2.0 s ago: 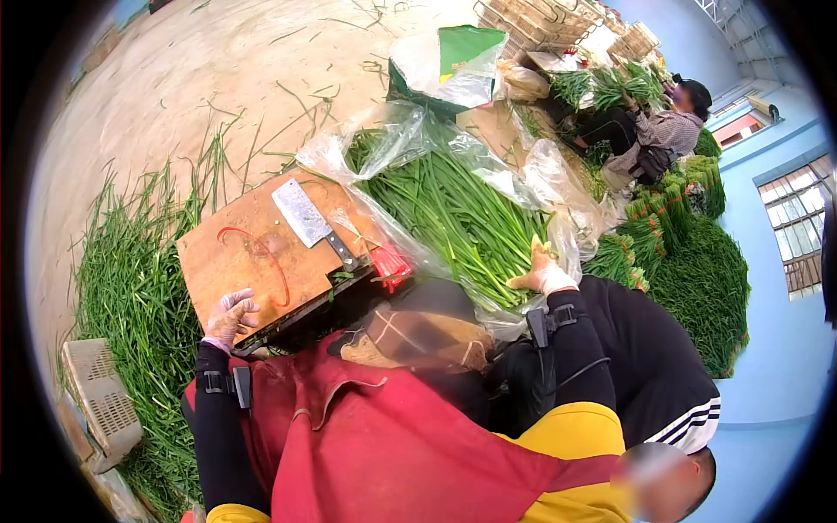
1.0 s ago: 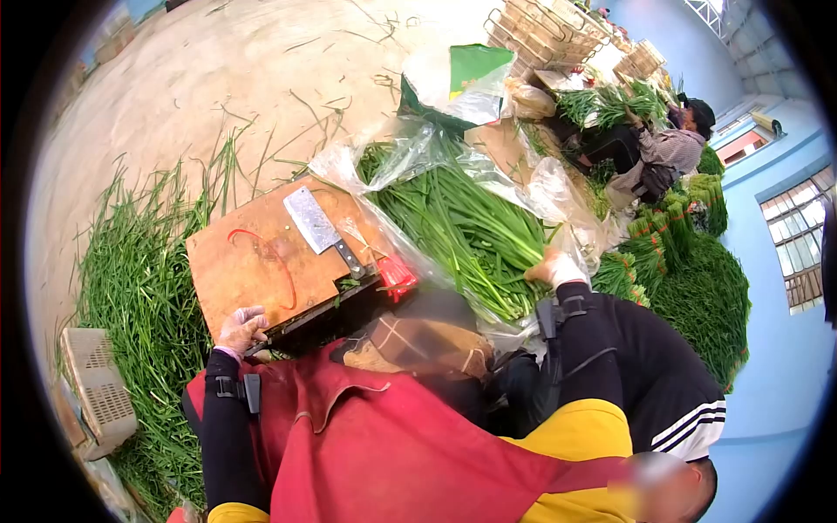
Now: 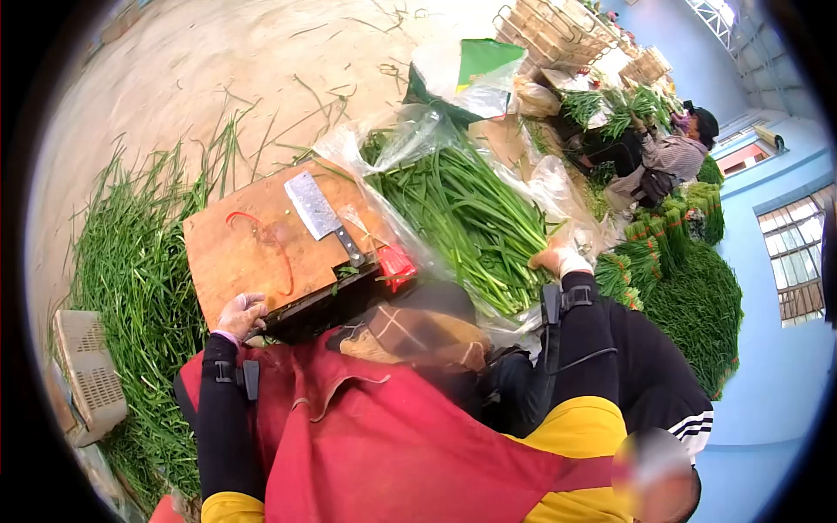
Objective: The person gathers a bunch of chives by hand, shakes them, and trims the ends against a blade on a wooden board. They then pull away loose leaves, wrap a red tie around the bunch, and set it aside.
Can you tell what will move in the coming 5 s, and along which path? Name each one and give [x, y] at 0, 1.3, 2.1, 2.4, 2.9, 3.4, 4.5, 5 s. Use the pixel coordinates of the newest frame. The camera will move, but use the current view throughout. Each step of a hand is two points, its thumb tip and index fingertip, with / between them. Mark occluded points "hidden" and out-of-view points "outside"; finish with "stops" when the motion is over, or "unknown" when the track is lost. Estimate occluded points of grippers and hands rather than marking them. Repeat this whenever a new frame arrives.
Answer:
bunch of green chives: [490, 216] [481, 228] [509, 182] [550, 169] [569, 95] [529, 90] [522, 194] [565, 154]
left hand: [262, 304]/[261, 295] [260, 307]/[260, 296] [260, 304]/[261, 292] [257, 304]/[259, 291] [255, 305]/[258, 291] [291, 310]/[295, 295] [486, 278]/[515, 250] [512, 286]/[523, 276]
right hand: [533, 260]/[545, 241] [506, 282]/[535, 238] [597, 228]/[592, 189] [653, 231]/[653, 179] [705, 237]/[722, 189] [675, 208]/[688, 149] [614, 236]/[628, 187] [651, 205]/[666, 158]

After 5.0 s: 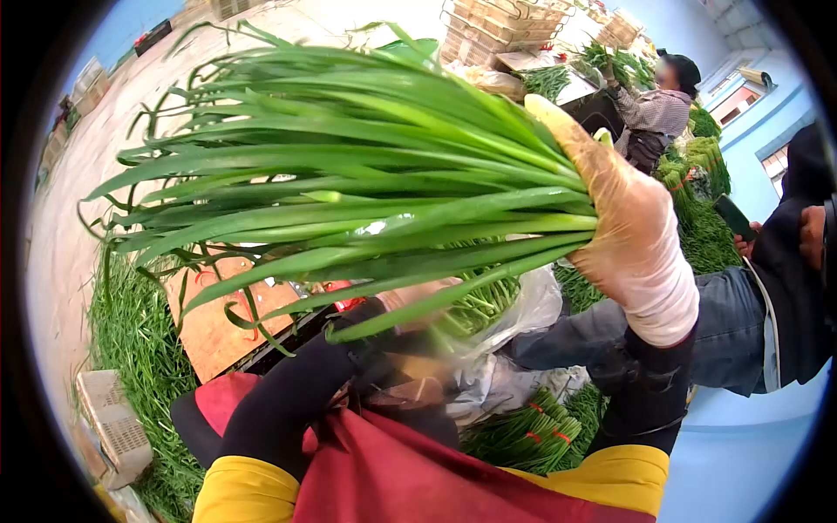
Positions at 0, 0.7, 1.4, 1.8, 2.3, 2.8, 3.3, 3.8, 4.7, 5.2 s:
bunch of green chives: [366, 170] [238, 225] [234, 490] [244, 436] [256, 422] [226, 405] [242, 397] [243, 395] [235, 365] [235, 347]
left hand: [450, 309]/[463, 296] [329, 444]/[354, 412] [190, 399]/[195, 386] [213, 449]/[259, 422] [200, 435]/[238, 407] [208, 419]/[208, 362] [218, 432]/[220, 385] [260, 497]/[241, 420] [271, 462]/[246, 404] [289, 458]/[274, 418]
right hand: [547, 192]/[549, 111] [429, 200]/[408, 101] [229, 433]/[167, 443] [274, 372]/[218, 272] [273, 252]/[251, 244] [258, 365]/[231, 377] [276, 322]/[241, 325] [282, 301]/[249, 302] [263, 329]/[230, 328] [268, 325]/[226, 326]

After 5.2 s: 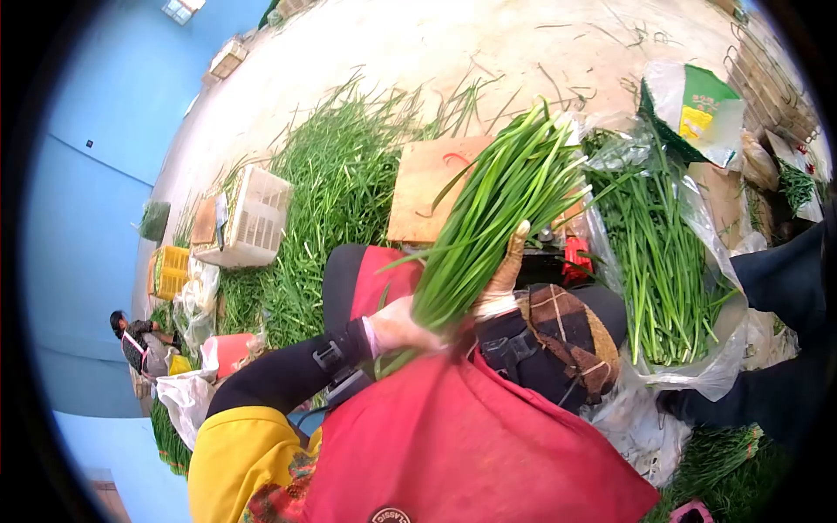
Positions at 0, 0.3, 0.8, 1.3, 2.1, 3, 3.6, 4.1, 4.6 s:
bunch of green chives: [487, 220] [473, 212] [344, 221] [282, 218] [302, 249] [270, 228] [284, 166] [303, 166] [293, 233]
left hand: [450, 345]/[463, 304] [398, 313]/[402, 271] [232, 202]/[239, 177] [215, 186]/[213, 180] [232, 249]/[233, 238] [198, 223]/[198, 212] [170, 172]/[184, 148] [180, 180]/[186, 157] [203, 271]/[213, 243]
right hand: [532, 223]/[487, 199] [511, 238]/[470, 211] [492, 270]/[467, 234] [476, 242]/[487, 213] [479, 276]/[481, 270] [384, 293]/[351, 248] [438, 309]/[441, 299] [438, 292]/[438, 279] [453, 256]/[450, 251]

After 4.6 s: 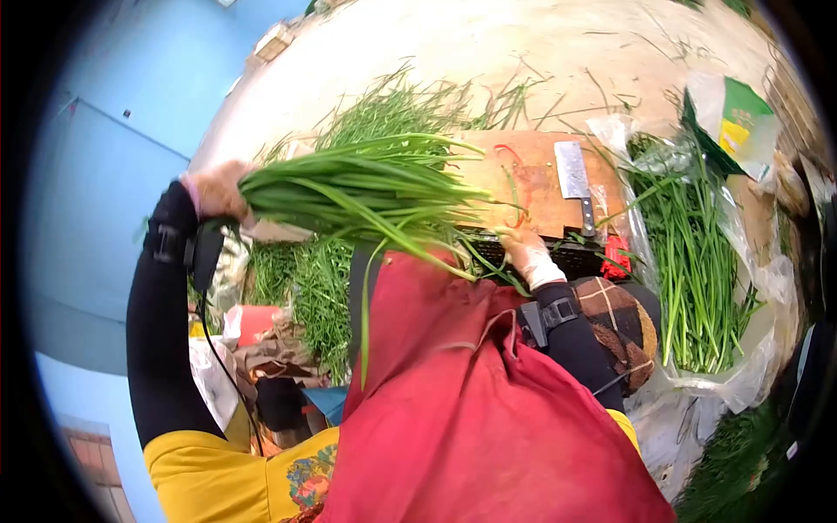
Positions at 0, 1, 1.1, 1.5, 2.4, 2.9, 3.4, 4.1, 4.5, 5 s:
bunch of green chives: [347, 194] [360, 186] [389, 247] [402, 266] [405, 260] [405, 259] [400, 259] stops
left hand: [247, 220]/[261, 195] [255, 264]/[276, 223] [298, 312]/[318, 280] [332, 334]/[343, 323] [337, 327]/[350, 302] [337, 326]/[348, 313] [337, 332]/[345, 323] [339, 312]/[347, 299] [337, 316]/[345, 301] [336, 314]/[345, 290]
right hand: [498, 240]/[495, 236] [421, 239]/[397, 237] [479, 224]/[456, 234] [493, 221]/[467, 231] [477, 223]/[480, 221] [471, 247]/[474, 230] [535, 281]/[538, 256] [498, 231]/[493, 214] [531, 221]/[539, 226] [443, 221]/[442, 213]

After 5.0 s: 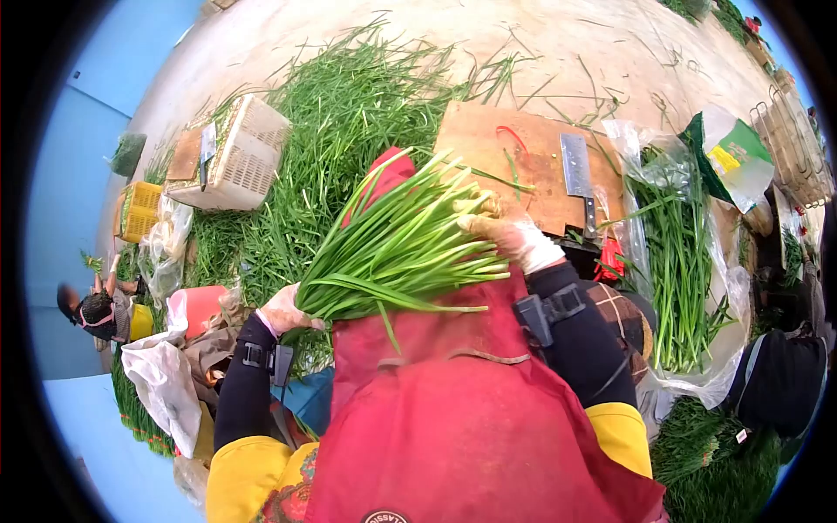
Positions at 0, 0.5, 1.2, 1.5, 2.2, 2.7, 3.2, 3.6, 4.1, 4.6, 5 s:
bunch of green chives: [395, 248] [393, 253] [393, 253] [397, 254] [391, 264] [389, 267] [394, 268] [398, 275] [397, 285] stops
left hand: [322, 324]/[328, 292] [320, 321]/[326, 286] [317, 319]/[323, 286] [318, 316]/[324, 281] [299, 303]/[305, 274] [298, 306]/[304, 279] [299, 304]/[307, 280] [301, 306]/[308, 280] [295, 308]/[304, 285] [285, 307]/[308, 278] [300, 307]/[310, 278]
right hand: [466, 220]/[459, 207] [586, 260]/[585, 256] [588, 260]/[594, 259] [523, 221]/[523, 195] [471, 203]/[467, 210] [558, 203]/[544, 208] [476, 215]/[488, 213] [510, 231]/[496, 233] [511, 259]/[525, 254] [454, 250]/[449, 236] [543, 269]/[550, 266]

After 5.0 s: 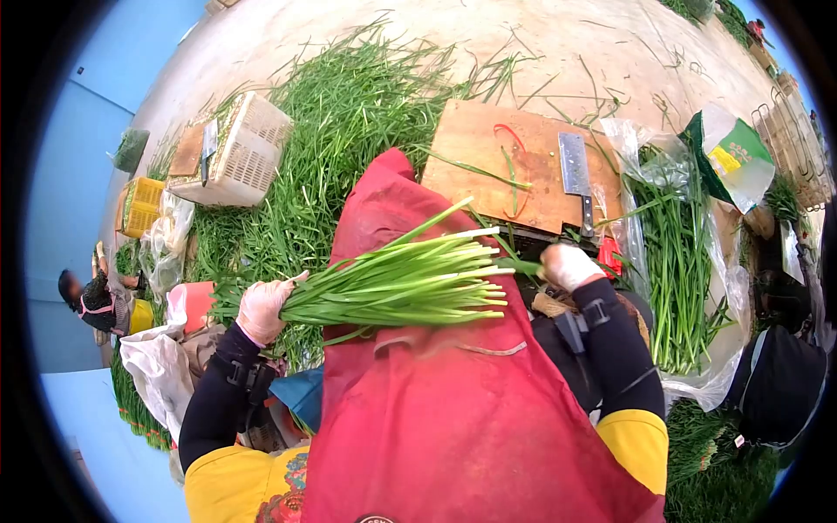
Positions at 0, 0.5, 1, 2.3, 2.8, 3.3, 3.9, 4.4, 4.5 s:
bunch of green chives: [392, 284] [385, 259] [391, 254] [392, 242] stops
left hand: [294, 300]/[305, 271] [297, 302]/[299, 270] [322, 310]/[325, 281] [322, 317]/[330, 293] [322, 314]/[329, 295] [321, 317]/[330, 289] [319, 314]/[330, 288] stops
right hand: [539, 267]/[546, 264] [505, 189]/[465, 180] [522, 206]/[512, 180] [470, 242]/[459, 224] [562, 221]/[553, 210] [516, 207]/[508, 185] [477, 201]/[473, 205] [462, 207]/[456, 184] [453, 197]/[454, 180]

